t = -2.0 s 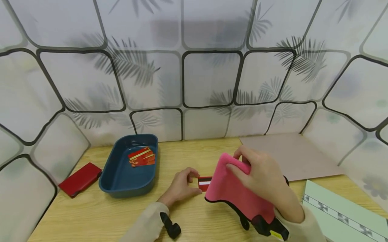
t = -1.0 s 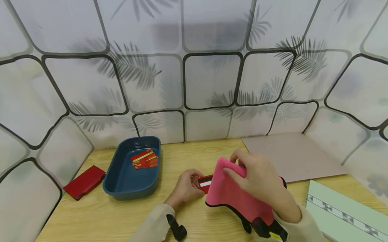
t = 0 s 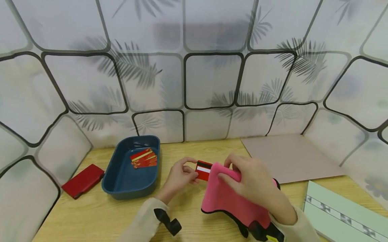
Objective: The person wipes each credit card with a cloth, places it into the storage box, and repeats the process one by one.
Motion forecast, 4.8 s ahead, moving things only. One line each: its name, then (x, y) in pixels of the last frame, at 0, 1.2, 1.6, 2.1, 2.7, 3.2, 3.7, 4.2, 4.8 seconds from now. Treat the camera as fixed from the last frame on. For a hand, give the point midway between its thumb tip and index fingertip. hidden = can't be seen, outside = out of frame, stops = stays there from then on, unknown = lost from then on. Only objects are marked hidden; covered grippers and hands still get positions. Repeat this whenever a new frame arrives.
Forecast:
red credit card: (205, 171) (211, 162) (211, 164) (215, 164) (209, 168) (204, 162) (209, 166) (206, 165) (201, 172)
pink cloth with black trim: (234, 199) (224, 197) (225, 197) (228, 197) (240, 193) (251, 187) (222, 204) (219, 200) (226, 198)
left hand: (198, 167) (207, 166) (207, 168) (206, 169) (201, 166) (192, 161) (202, 167) (202, 170) (197, 169)
right hand: (222, 174) (213, 173) (215, 172) (220, 172) (232, 166) (242, 164) (212, 180) (211, 175) (216, 172)

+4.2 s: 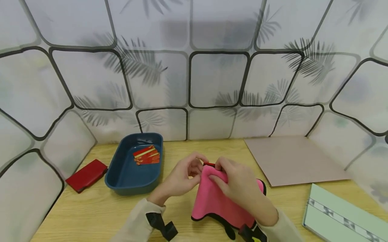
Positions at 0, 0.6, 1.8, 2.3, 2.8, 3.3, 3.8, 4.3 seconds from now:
red credit card: (209, 164) (204, 171) (199, 158) (198, 151) (197, 157) (201, 159) (213, 165) (210, 166)
pink cloth with black trim: (221, 199) (228, 197) (247, 190) (247, 190) (246, 191) (242, 202) (227, 211) (228, 198)
left hand: (205, 169) (200, 168) (188, 158) (190, 155) (189, 153) (191, 156) (202, 164) (208, 170)
right hand: (214, 175) (219, 171) (236, 165) (235, 166) (233, 167) (229, 177) (212, 186) (213, 173)

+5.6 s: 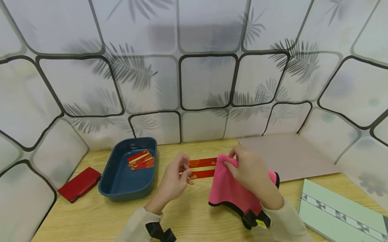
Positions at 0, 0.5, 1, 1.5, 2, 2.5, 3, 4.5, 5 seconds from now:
red credit card: (202, 168) (197, 163) (203, 168) (203, 165) (200, 168) (203, 169) (196, 163) (139, 160) (142, 160)
pink cloth with black trim: (237, 190) (245, 188) (219, 201) (218, 198) (221, 199) (234, 192) (240, 182) (221, 190) (221, 197)
left hand: (191, 167) (185, 163) (199, 171) (199, 170) (198, 170) (192, 166) (181, 161) (125, 160) (135, 151)
right hand: (227, 161) (233, 163) (205, 178) (208, 173) (213, 168) (228, 159) (234, 151) (216, 163) (212, 168)

